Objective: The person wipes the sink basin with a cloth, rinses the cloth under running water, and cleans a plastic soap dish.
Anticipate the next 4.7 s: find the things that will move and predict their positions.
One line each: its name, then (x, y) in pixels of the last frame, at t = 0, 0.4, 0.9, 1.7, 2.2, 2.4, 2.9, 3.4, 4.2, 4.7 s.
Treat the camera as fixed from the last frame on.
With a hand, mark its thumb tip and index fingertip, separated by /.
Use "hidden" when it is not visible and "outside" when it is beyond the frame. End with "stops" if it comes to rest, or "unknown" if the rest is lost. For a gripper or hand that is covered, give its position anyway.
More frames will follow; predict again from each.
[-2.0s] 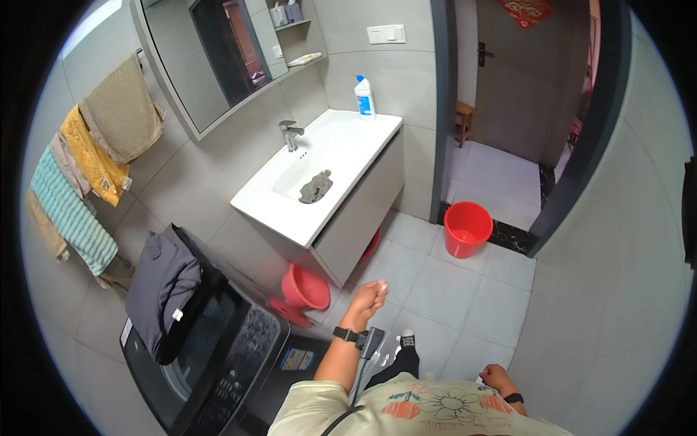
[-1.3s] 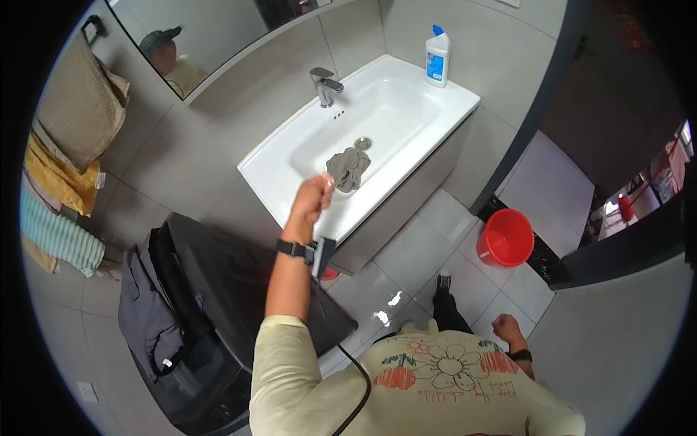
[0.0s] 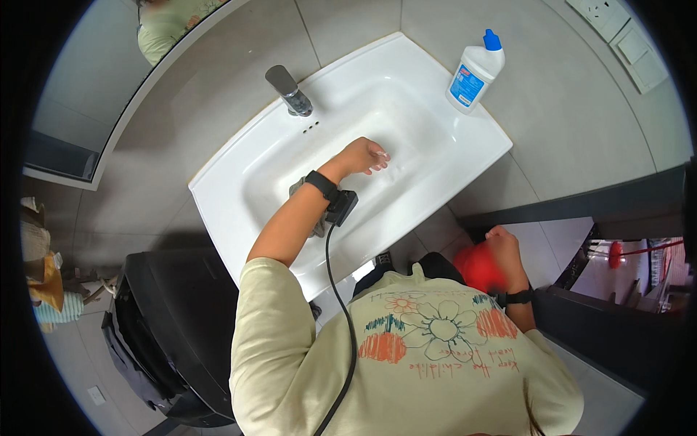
gray cloth: (308, 207) (334, 174) (309, 231) (332, 207) (414, 144) (399, 126) (429, 144) (434, 134) (339, 152) (348, 158)
left hand: (380, 162)/(389, 158) (338, 197)/(337, 169) (305, 237)/(307, 206) (327, 229)/(345, 208) (408, 165)/(426, 153) (393, 133)/(396, 113) (431, 162)/(428, 139) (426, 156)/(443, 143) (334, 152)/(333, 151) (341, 146)/(337, 144)
right hand: (488, 236)/(491, 237) (477, 188)/(479, 189) (452, 194)/(455, 196) (493, 213)/(496, 213) (496, 210)/(500, 210) (500, 207)/(504, 208) (488, 203)/(493, 202) (495, 201)/(499, 201) (488, 197)/(492, 197) (493, 206)/(497, 206)

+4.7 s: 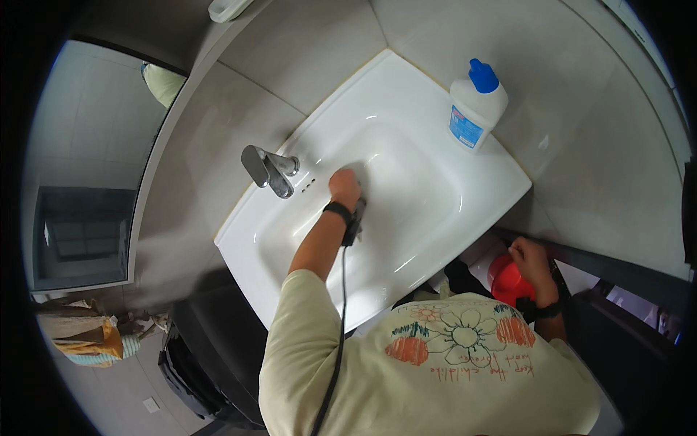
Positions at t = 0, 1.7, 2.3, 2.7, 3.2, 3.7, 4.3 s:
gray cloth: (357, 202) (359, 238) (372, 142) (318, 198) (359, 158) (273, 213) (317, 178)
left hand: (353, 184)/(350, 181) (316, 314)/(315, 315) (317, 315)/(314, 316) stops
right hand: (511, 251)/(515, 249) (373, 234)/(360, 234) (383, 153)/(380, 153) (325, 211)/(328, 207) (368, 161)/(360, 164) (286, 210)/(271, 210) (337, 176)/(317, 178)

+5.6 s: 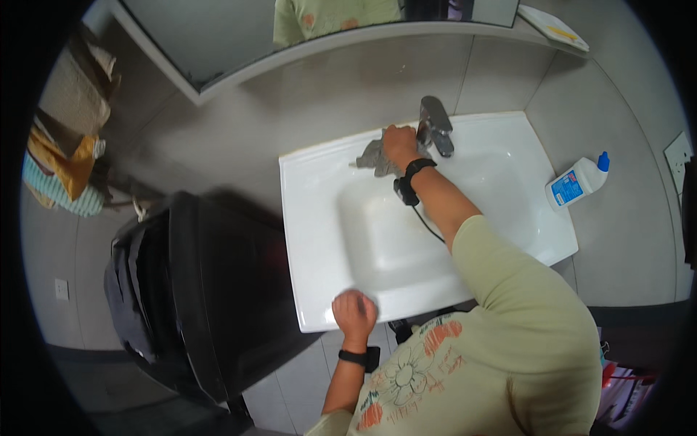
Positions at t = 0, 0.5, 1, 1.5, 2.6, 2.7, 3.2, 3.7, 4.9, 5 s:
gray cloth: (377, 157) (352, 190) (388, 243) (366, 208) (394, 250) (401, 245) (393, 255) (363, 217) (389, 244) (395, 231)
right hand: (390, 141)/(393, 137) (350, 205)/(341, 188) (398, 268)/(382, 267) (372, 206)/(364, 205) (386, 261)/(375, 259) (403, 261)/(389, 264) (391, 267)/(381, 274) (354, 198)/(352, 186) (404, 269)/(382, 268) (407, 245)/(386, 250)

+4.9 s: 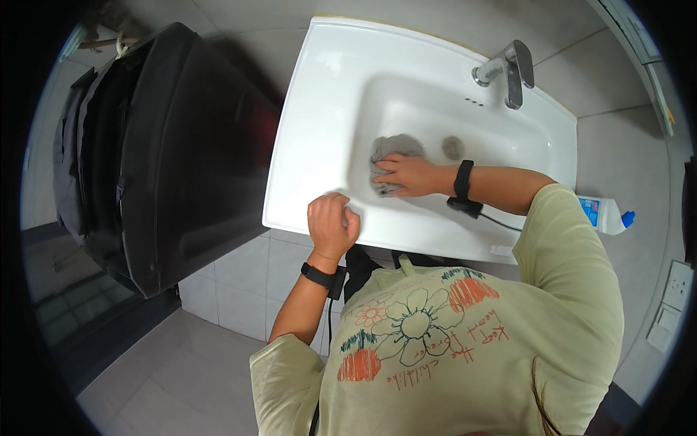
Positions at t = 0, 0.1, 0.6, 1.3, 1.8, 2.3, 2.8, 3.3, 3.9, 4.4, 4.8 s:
gray cloth: (394, 159) (405, 149) (374, 88) (372, 124) (402, 168) (438, 133) (477, 161) (467, 175) (500, 195) (393, 179) (505, 200)
right hand: (398, 193)/(375, 181) (409, 169)/(387, 164) (380, 86)/(364, 67) (378, 117)/(358, 101) (403, 183)/(384, 173) (437, 132)/(418, 130) (476, 168)/(464, 140) (480, 184)/(455, 165) (508, 221)/(508, 192) (399, 205)/(396, 182) (515, 220)/(509, 204)

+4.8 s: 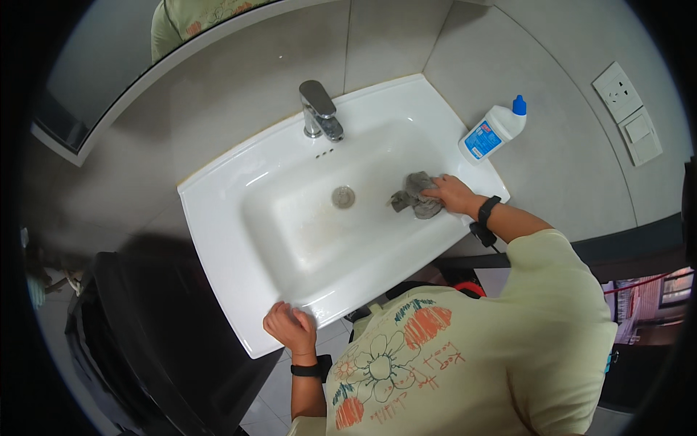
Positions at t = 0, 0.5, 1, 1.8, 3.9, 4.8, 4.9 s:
gray cloth: (418, 194) (400, 148) (401, 128) (366, 130) (355, 190) (355, 192) (340, 204)
left hand: (294, 311)/(287, 306) (290, 312)/(283, 305) (290, 315)/(280, 310) (288, 309)/(277, 303) (313, 160)/(318, 154) (286, 230)/(285, 231) (282, 245)/(282, 245)
right hand: (440, 201)/(423, 194) (414, 122)/(411, 122) (414, 93)/(422, 82) (357, 134)/(354, 114) (322, 160)/(323, 163) (356, 217)/(350, 203) (336, 208)/(334, 197)

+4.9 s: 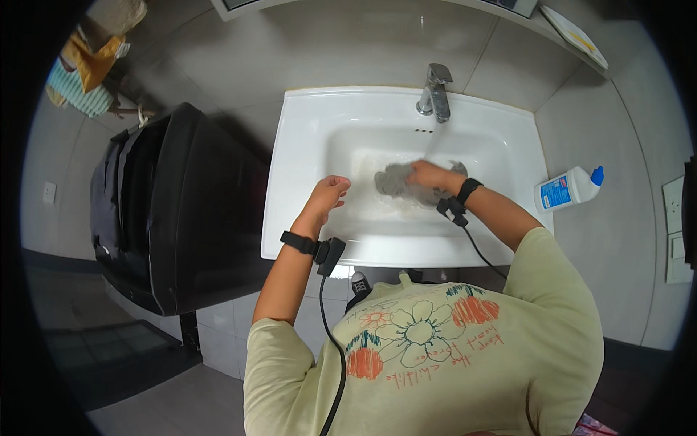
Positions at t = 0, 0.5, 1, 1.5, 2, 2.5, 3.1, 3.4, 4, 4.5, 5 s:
gray cloth: (414, 182) (397, 142) (415, 180) (410, 172) (410, 172) (409, 177) (415, 177) (402, 175) (421, 187) (452, 147) (428, 185)
left hand: (350, 183)/(349, 183) (335, 206)/(339, 204) (352, 209)/(354, 210) (354, 218)/(357, 220) (352, 219)/(355, 222) (370, 212)/(372, 216) (390, 205)/(406, 189) (381, 216)/(396, 195) (378, 185)/(376, 184) (369, 122)/(356, 121) (385, 155)/(379, 153)
right hand: (409, 181)/(412, 173) (407, 114)/(411, 125) (441, 205)/(444, 206) (429, 187)/(427, 187) (428, 183)/(429, 184) (430, 197)/(420, 182) (442, 207)/(424, 191) (445, 206)/(430, 195) (479, 162)/(468, 162) (554, 100)/(542, 85) (484, 157)/(476, 148)

